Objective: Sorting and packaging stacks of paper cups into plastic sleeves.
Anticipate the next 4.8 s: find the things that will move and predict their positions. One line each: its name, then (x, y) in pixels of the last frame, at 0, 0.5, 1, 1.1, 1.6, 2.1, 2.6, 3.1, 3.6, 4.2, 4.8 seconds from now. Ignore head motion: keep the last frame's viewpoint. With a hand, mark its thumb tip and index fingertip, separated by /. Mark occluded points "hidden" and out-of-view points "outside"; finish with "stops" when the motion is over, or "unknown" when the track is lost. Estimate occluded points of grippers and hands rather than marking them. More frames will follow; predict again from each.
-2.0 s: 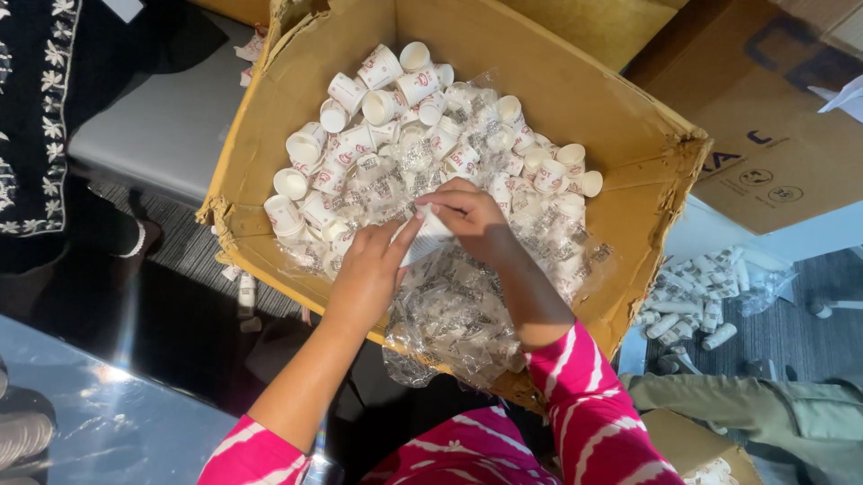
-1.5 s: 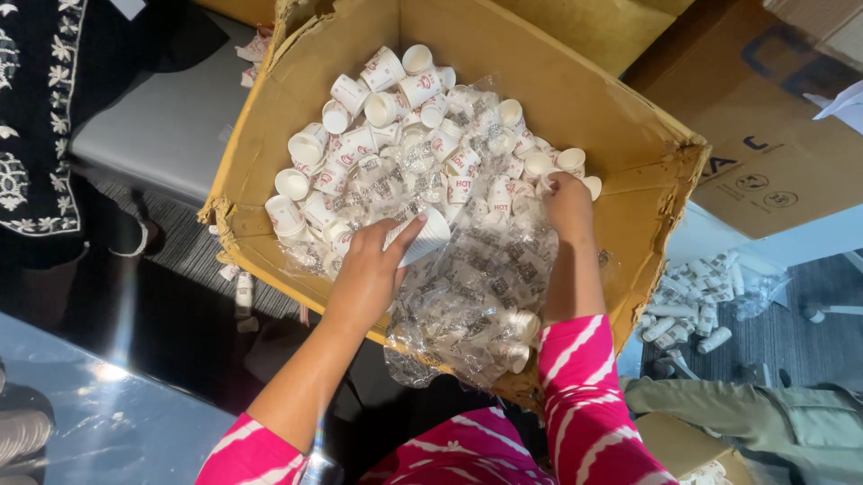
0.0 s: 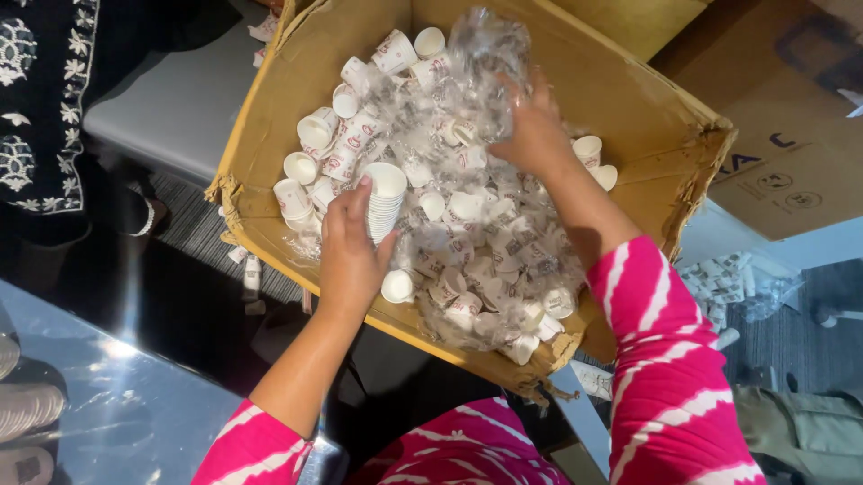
stack of white paper cups: (383, 202) (423, 220) (386, 200) (375, 197) (428, 230) (425, 223) (407, 216) (418, 229) (424, 217) (425, 215) (444, 233)
bunch of clear plastic sleeves: (472, 94) (454, 159) (454, 159) (446, 157) (433, 131) stops
white paper cup with red print: hidden hidden hidden hidden (465, 184) (435, 210) hidden hidden hidden hidden hidden
left hand: (396, 234)/(364, 178) (418, 261)/(418, 199) (402, 234)/(364, 176) (397, 227)/(349, 176) (424, 267)/(426, 205) (417, 265)/(411, 198) (414, 256)/(375, 183) (406, 263)/(405, 196) (408, 258)/(400, 193) (407, 255)/(402, 194) (420, 276)/(430, 216)
right hand: (492, 154)/(497, 69) (484, 290)/(468, 270) (444, 274)/(449, 266) (439, 249)/(429, 230) (484, 196)/(481, 196) (476, 208)/(464, 191) (442, 248)/(438, 206) (465, 248)/(444, 230) (488, 198)/(484, 193) (455, 239)/(459, 229) (484, 218)/(498, 201)

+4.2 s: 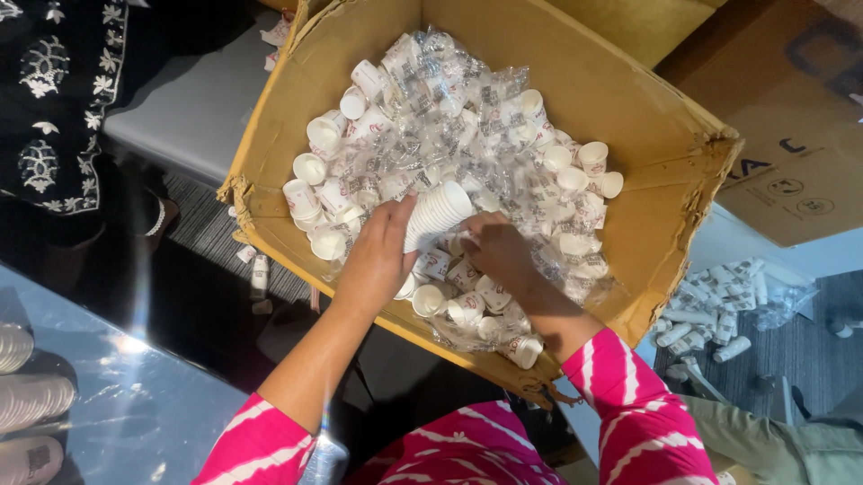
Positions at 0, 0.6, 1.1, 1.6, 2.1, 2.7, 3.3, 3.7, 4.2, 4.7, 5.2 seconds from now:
stack of white paper cups: (434, 216) (453, 233) (454, 238) (447, 228) (497, 174) (534, 92) (67, 349) (129, 356) (141, 327) (157, 333) (163, 351)
clear plastic sleeve: hidden hidden hidden hidden (356, 217) (280, 318) outside outside outside outside outside
white paper cup with red print: hidden (498, 204) (481, 212) hidden hidden hidden hidden hidden hidden hidden hidden
left hand: (416, 255)/(411, 195) (428, 276)/(439, 216) (440, 292)/(443, 218) (442, 282)/(428, 203) (345, 208)/(328, 184) (199, 354)/(196, 342) outside outside outside/(56, 473) outside/(63, 437) outside/(24, 418)
right hand: (464, 241)/(468, 231) (493, 219)/(506, 203) (489, 227)/(489, 223) (435, 267)/(490, 190) (481, 201)/(559, 142) (510, 141)/(614, 52) (58, 428)/(110, 201) (131, 419)/(131, 215) (148, 402)/(177, 210) (160, 396)/(226, 219) (184, 417)/(249, 239)

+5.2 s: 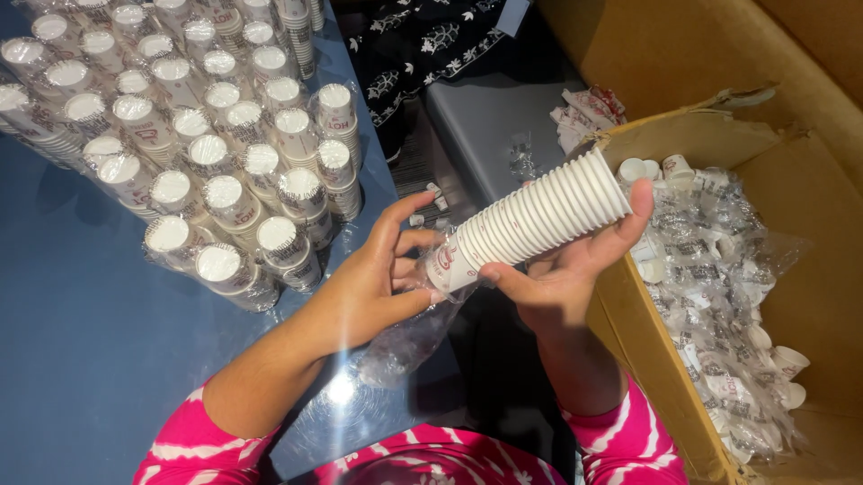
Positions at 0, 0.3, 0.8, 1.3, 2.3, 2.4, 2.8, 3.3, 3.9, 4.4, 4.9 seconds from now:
stack of white paper cups: (529, 220) (506, 232) (453, 247) (408, 267) (441, 271) (445, 267) (461, 254) (419, 317) (439, 313) (401, 247) (361, 146)
clear plastic sleeve: (411, 330) (423, 344) (423, 336) (423, 276) (441, 269) (448, 263) (462, 261) (417, 321) (439, 313) (401, 247) (361, 146)
left hand: (433, 300)/(428, 197) (449, 315)/(440, 209) (453, 327)/(435, 206) (440, 314)/(422, 191) (420, 280)/(407, 216) (421, 311)/(404, 253) (448, 285)/(451, 277) (415, 238)/(421, 251) (452, 331)/(438, 282) (425, 289)/(375, 228) (413, 301)/(401, 264)
right hand: (491, 264)/(640, 197) (475, 287)/(610, 198) (451, 303)/(501, 192) (450, 312)/(421, 262) (481, 256)/(483, 245) (491, 246)/(498, 241) (490, 257)/(508, 241) (414, 249)/(418, 230) (417, 272)/(406, 266) (388, 287)/(399, 250) (359, 184)/(376, 151)

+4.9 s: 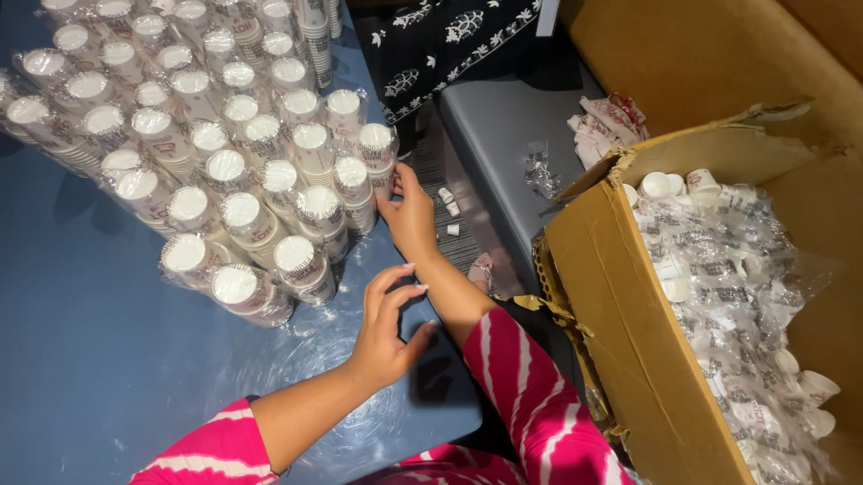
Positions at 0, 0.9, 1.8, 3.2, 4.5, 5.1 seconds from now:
stack of white paper cups: (379, 159) (361, 119) hidden hidden hidden hidden
clear plastic sleeve: (379, 159) (361, 119) hidden hidden hidden hidden
stack of white paper cups: hidden hidden (607, 323) (628, 284) (631, 287) (637, 317)
large open cardboard box: (721, 296) (785, 340) (753, 338) (770, 328) stops
white paper cup with red print: hidden hidden hidden hidden (682, 313) (647, 318)
left hand: (432, 325)/(421, 289) (474, 363)/(481, 352) (588, 327)/(599, 315) (625, 298)/(642, 257) (617, 308)/(637, 271) (623, 331)/(686, 298)
right hand: (375, 195)/(394, 161) (654, 364)/(669, 340) (578, 396)/(580, 389) (626, 311)/(625, 290) (664, 324)/(690, 308) (658, 309)/(639, 281)

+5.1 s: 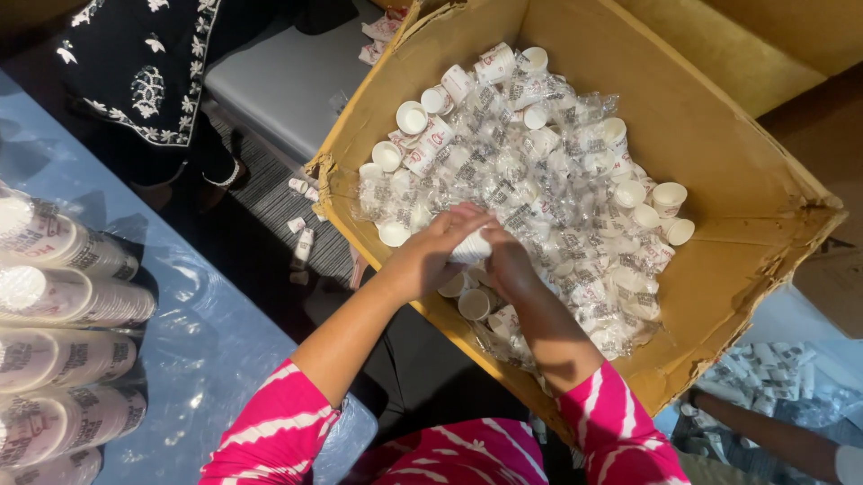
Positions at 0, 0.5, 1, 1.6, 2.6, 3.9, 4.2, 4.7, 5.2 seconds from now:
stack of white paper cups: (469, 247) (451, 225) (452, 230) (459, 228) (466, 246) (461, 241) stops
white paper cup with red print: hidden hidden (530, 208) (467, 220) hidden hidden hidden hidden hidden
left hand: (461, 268)/(488, 213) (458, 248)/(459, 202) (459, 253)/(461, 197) (464, 256)/(462, 197) (454, 277)/(483, 216) (460, 270)/(472, 205) (461, 270)/(479, 210) (464, 273)/(458, 192) (466, 274)/(474, 200)
right hand: (486, 226)/(463, 207) (471, 241)/(470, 240) (541, 224)/(537, 212) (490, 259)/(478, 233) (486, 232)/(478, 220) (496, 240)/(490, 222) (484, 245)/(480, 227) (521, 237)/(528, 228) (492, 241)/(482, 225)

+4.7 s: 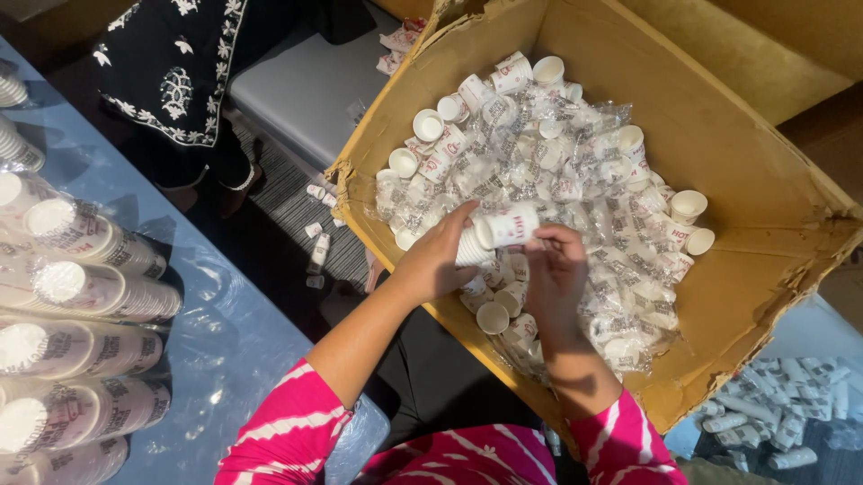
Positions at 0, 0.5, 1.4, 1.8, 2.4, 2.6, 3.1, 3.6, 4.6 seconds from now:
white paper cup with red print: (507, 225) (487, 229) hidden hidden hidden hidden hidden hidden hidden
white paper cup with red print: hidden hidden (520, 212) (487, 233) hidden hidden hidden hidden hidden
white paper cup with red print: hidden hidden hidden hidden (501, 248) (557, 208) (493, 229) hidden hidden
left hand: (478, 275)/(472, 196) (480, 277)/(489, 203) (478, 266)/(460, 195) (482, 281)/(489, 207) (483, 278)/(470, 199) (479, 279)/(470, 197) (478, 277)/(486, 212) (476, 275)/(491, 210) (469, 275)/(496, 216)
right hand: (536, 240)/(542, 231) (506, 244)/(496, 228) (525, 229)/(524, 229) (508, 245)/(497, 234) (494, 259)/(499, 237) (564, 223)/(586, 201) (516, 231)/(514, 228) (565, 230)/(571, 214) (526, 259)/(531, 240)

